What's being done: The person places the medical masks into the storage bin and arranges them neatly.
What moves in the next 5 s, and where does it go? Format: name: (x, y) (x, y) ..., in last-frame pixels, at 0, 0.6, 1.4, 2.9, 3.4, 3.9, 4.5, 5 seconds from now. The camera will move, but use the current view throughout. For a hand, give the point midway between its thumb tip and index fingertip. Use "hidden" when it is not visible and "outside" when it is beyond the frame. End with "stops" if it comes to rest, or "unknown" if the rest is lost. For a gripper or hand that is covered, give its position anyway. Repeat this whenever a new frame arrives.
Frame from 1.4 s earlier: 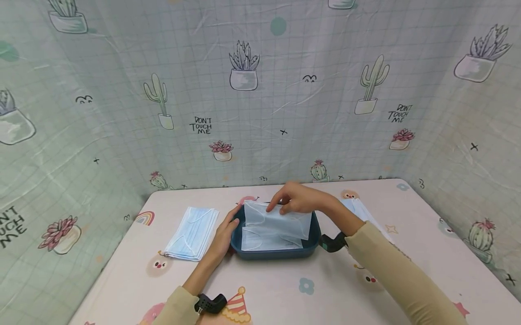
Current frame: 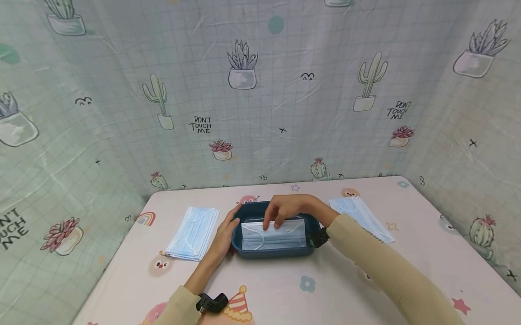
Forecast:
right hand: (269, 229) (270, 226) (269, 225) (297, 205) (334, 198) (349, 204) (357, 211) (357, 213)

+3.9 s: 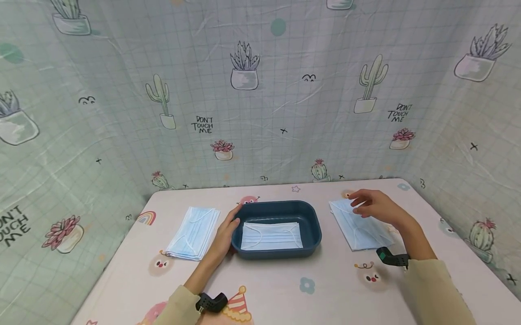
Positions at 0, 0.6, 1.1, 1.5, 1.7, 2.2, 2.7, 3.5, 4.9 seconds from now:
right hand: (349, 205) (357, 212) (357, 215) (357, 216) (356, 216) (355, 221) (356, 221) (358, 220) (356, 210)

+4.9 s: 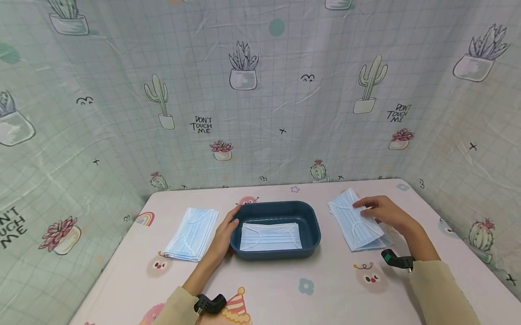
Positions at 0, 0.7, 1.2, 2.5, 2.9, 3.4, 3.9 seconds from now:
light blue medical mask: (356, 219) (356, 213) (356, 210) (354, 209) (353, 208) (350, 209) (349, 207)
right hand: (356, 210) (355, 204) (354, 201) (353, 199) stops

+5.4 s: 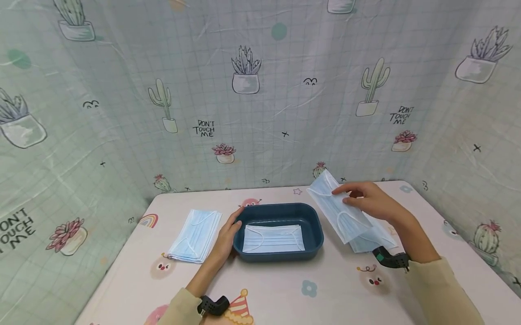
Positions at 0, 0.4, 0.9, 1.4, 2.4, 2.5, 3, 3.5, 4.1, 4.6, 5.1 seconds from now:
light blue medical mask: (339, 207) (330, 203) (314, 200) (303, 202) (287, 214) (286, 214) (281, 218) (278, 220) (277, 226) (275, 234) (273, 236)
right hand: (337, 198) (329, 195) (312, 192) (300, 194) (284, 204) (283, 205) (276, 208) (274, 211) (273, 217) (272, 226) (270, 230)

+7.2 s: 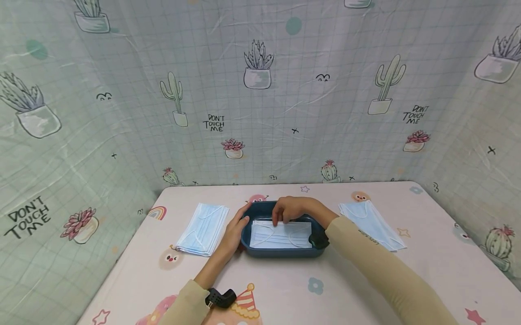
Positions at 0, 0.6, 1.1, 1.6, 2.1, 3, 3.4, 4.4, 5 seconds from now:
right hand: (280, 225) (276, 220) (286, 212) (320, 206) (350, 203) (372, 213) (373, 217) stops

